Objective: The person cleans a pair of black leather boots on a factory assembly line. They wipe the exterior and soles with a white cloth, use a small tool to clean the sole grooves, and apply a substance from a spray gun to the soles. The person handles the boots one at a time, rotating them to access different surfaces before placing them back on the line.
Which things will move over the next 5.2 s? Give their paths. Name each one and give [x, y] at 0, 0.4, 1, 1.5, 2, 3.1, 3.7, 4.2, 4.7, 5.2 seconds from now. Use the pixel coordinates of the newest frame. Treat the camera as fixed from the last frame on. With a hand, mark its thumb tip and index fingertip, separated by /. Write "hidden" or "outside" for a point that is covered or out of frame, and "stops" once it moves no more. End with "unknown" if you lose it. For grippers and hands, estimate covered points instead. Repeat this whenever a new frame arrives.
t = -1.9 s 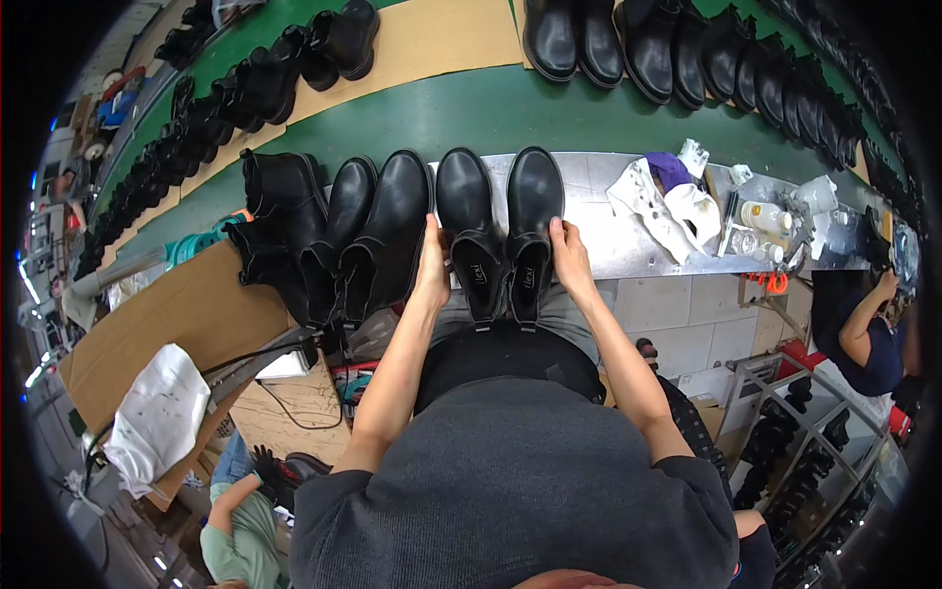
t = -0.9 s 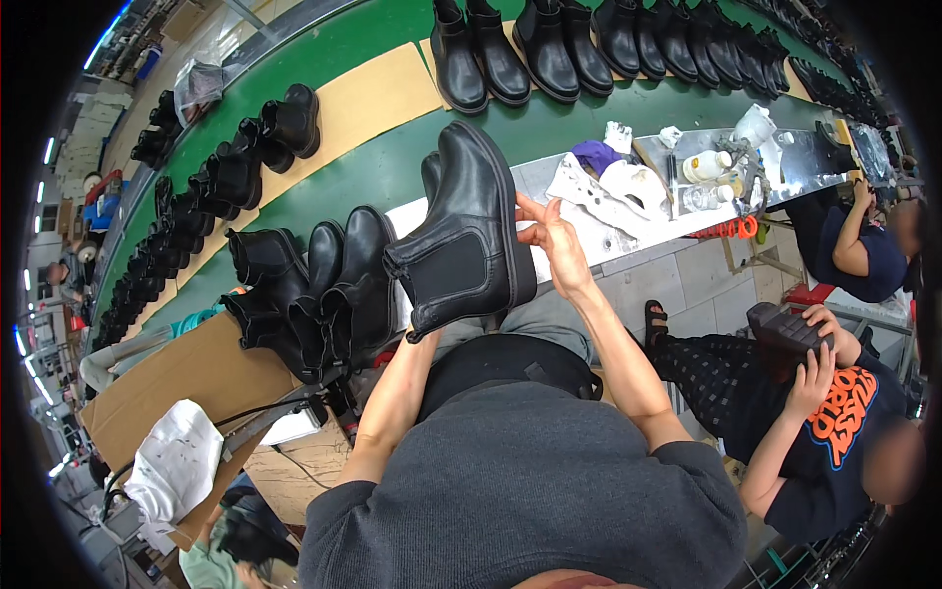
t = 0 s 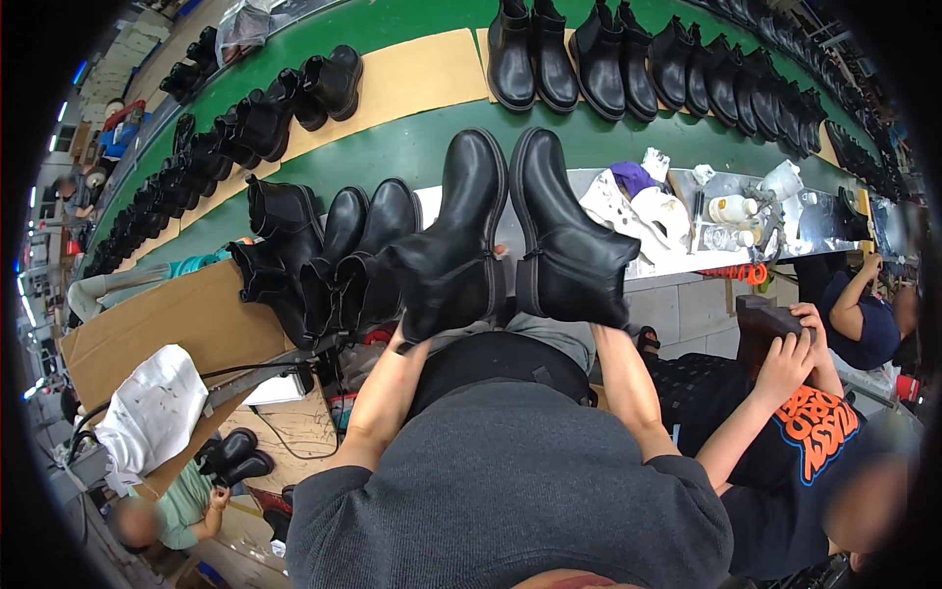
black leather ankle boot: [453, 243] [473, 200] [482, 139] [449, 203] [473, 178] [504, 164] [505, 169] [507, 191] stops
black leather ankle boot: [562, 236] [558, 210] [544, 142] [548, 209] stops
stained white cloth: [615, 214] [615, 214] [615, 214] [615, 214] [623, 211] [695, 264] [682, 269] [593, 259] [561, 245] [562, 232]
left hand: [455, 236]/[485, 237] [445, 218]/[458, 184] [442, 167]/[471, 174] [414, 224]/[459, 221] [462, 226]/[422, 187] [498, 213]/[453, 178] [501, 223]/[455, 184] [508, 249]/[455, 211] [534, 256]/[475, 214] [547, 251]/[485, 213]
right hand: [579, 216]/[539, 227] [591, 191]/[562, 191] [580, 153]/[546, 166] [586, 234]/[585, 228] [641, 221]/[648, 216] [725, 256]/[729, 243] [705, 248]/[721, 241] [590, 251]/[562, 181] [530, 231]/[540, 190] [532, 221]/[547, 183]

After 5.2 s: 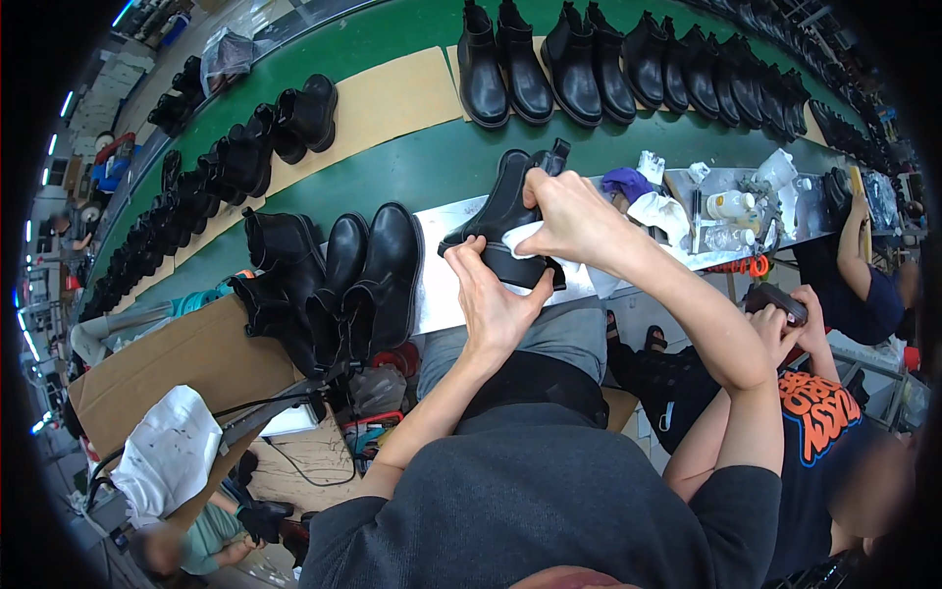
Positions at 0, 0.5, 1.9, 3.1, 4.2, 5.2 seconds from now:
black leather ankle boot: [503, 221] [527, 214] [515, 213] [514, 215] [514, 209] [464, 200]
stained white cloth: [559, 253] [502, 246] [524, 248] [555, 269] [557, 271] [508, 244]
left hand: [546, 271]/[482, 240] [557, 281]/[494, 244] [530, 271]/[475, 230] [544, 269]/[482, 237] [536, 265]/[475, 231] [483, 245]/[430, 220]
right hand: [529, 244]/[540, 204] [519, 248]/[538, 205] [536, 255]/[530, 205] [523, 228]/[540, 201] [534, 237]/[533, 199] [487, 191]/[477, 171]

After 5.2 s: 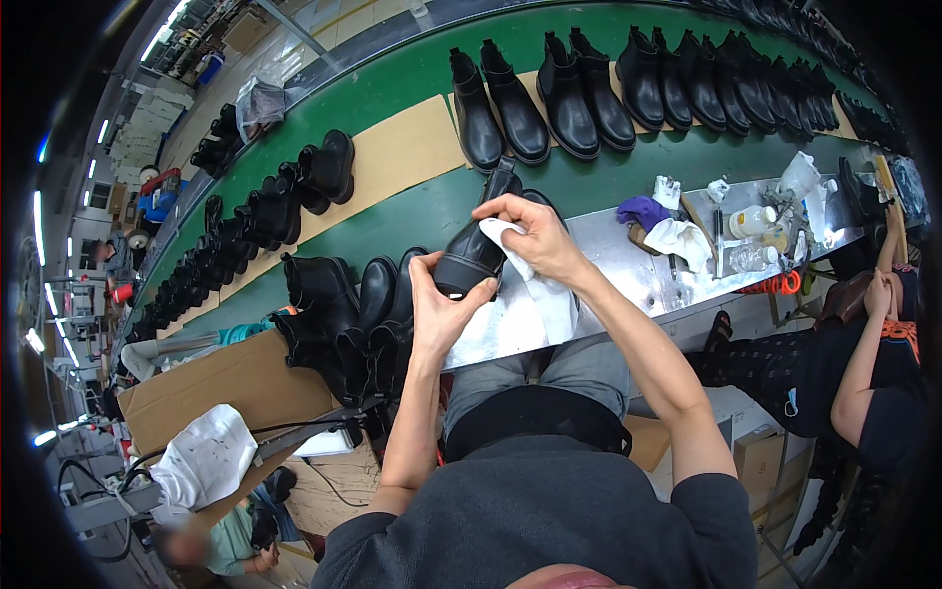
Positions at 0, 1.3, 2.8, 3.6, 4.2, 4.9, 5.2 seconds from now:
black leather ankle boot: [474, 243] [488, 238] [518, 227] [495, 185] [498, 207] [486, 205] [474, 202]
stained white cloth: [530, 280] [628, 246] stops
white cloth: [679, 241] [669, 227] [763, 240] [522, 269] [533, 257] [519, 241] [496, 256]
left hand: [492, 285]/[446, 263] [486, 280]/[444, 255] [492, 273]/[450, 245] [507, 285]/[489, 222] [518, 276]/[461, 221] [496, 267]/[446, 234] [473, 263]/[437, 238]
right hand: [489, 235]/[479, 216] [689, 231]/[696, 226] [747, 203]/[750, 203] [521, 239]/[520, 226] [530, 237]/[527, 218] [506, 231]/[511, 205] [490, 242]/[497, 205]

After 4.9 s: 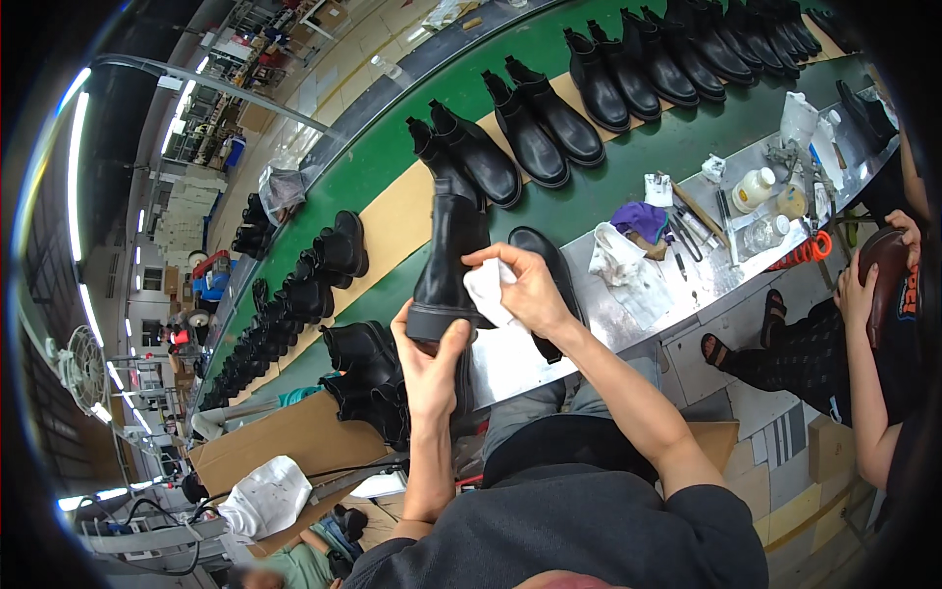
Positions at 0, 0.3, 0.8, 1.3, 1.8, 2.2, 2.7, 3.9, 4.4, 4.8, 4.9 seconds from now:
black leather ankle boot: [449, 268] [436, 269] [443, 283] [470, 319] [472, 307] [485, 298] [504, 315] [488, 360] [492, 320] [494, 309] [492, 305]
black leather ankle boot: [546, 283] [546, 283] [546, 283] [546, 283] [547, 270] [537, 269] [522, 308] [585, 332] [533, 317] [523, 314] [523, 314]
white cloth: [490, 292] [472, 310] [544, 264] [695, 231] stops
left hand: [464, 323]/[423, 300] [441, 324]/[416, 305] [440, 335]/[415, 312] [495, 358]/[459, 347] [443, 355]/[465, 337] [450, 361]/[471, 339] [512, 394]/[491, 351] [465, 306]/[483, 295] [487, 288]/[463, 282] [524, 367]/[498, 357] [520, 363]/[499, 357]
right hand: [465, 290]/[469, 263] [453, 302]/[454, 268] [553, 251]/[544, 233] [573, 369]/[587, 284] [629, 286]/[590, 279] [624, 298]/[589, 285] [562, 381]/[556, 327] [573, 284]/[554, 269] [530, 282]/[563, 249] [584, 265]/[589, 256] [580, 268]/[584, 258]

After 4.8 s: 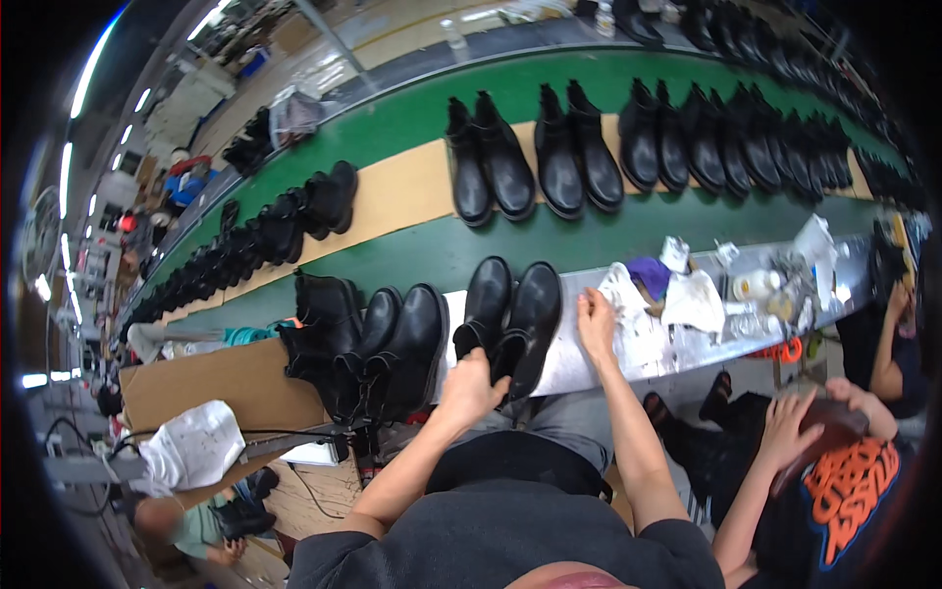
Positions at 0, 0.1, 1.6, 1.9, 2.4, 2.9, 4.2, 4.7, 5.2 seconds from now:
black leather ankle boot: [484, 309] [484, 305] hidden hidden [387, 179] stops
black leather ankle boot: [528, 327] [527, 327] hidden hidden [359, 180] stops
black leather ankle boot: [468, 165] [468, 165] [456, 179] [457, 165] [540, 335] [527, 334] [566, 335] [581, 315] [519, 327]
black leather ankle boot: [505, 159] [505, 159] [493, 167] [503, 190] [503, 330] [476, 323] [516, 347] [534, 339] [480, 290]
left hand: [505, 377]/[480, 360] [501, 372]/[480, 360] [455, 138]/[447, 134] [430, 170]/[439, 160] [495, 373]/[504, 370] [444, 323]/[452, 322] [440, 311]/[481, 332] [458, 310]/[497, 324] [485, 333]/[511, 325]
right hand: [581, 296]/[587, 289] [577, 298]/[582, 289] [559, 312]/[565, 306] [557, 300]/[563, 296] [551, 323]/[549, 318] [557, 317]/[554, 327] [589, 326]/[558, 339] [605, 324]/[576, 339] [590, 311]/[576, 301]

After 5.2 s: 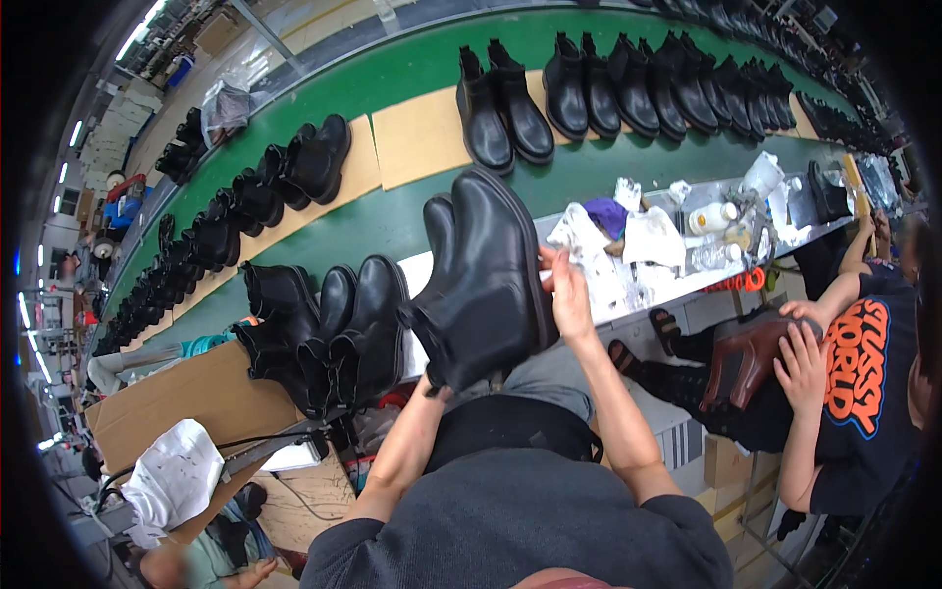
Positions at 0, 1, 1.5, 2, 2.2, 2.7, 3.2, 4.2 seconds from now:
black leather ankle boot: [486, 280] [540, 265] [516, 195] [516, 186] [517, 183] [509, 195] [484, 262] [550, 190]
black leather ankle boot: [439, 250] [480, 281] [459, 203] [462, 191] [461, 189] [450, 202] [433, 285] [433, 285]
left hand: [450, 293]/[475, 282] [440, 292]/[442, 266] [425, 242]/[455, 236] [426, 232]/[451, 231] [426, 231]/[449, 230] [449, 247]/[461, 239] [467, 353]/[480, 326] [541, 266]/[488, 238]
right hand: [560, 252]/[541, 247] [560, 255]/[561, 257] [561, 210]/[527, 221] [560, 203]/[528, 220] [560, 203]/[527, 220] [552, 209]/[519, 223] [519, 271]/[502, 263] [638, 265]/[628, 264]

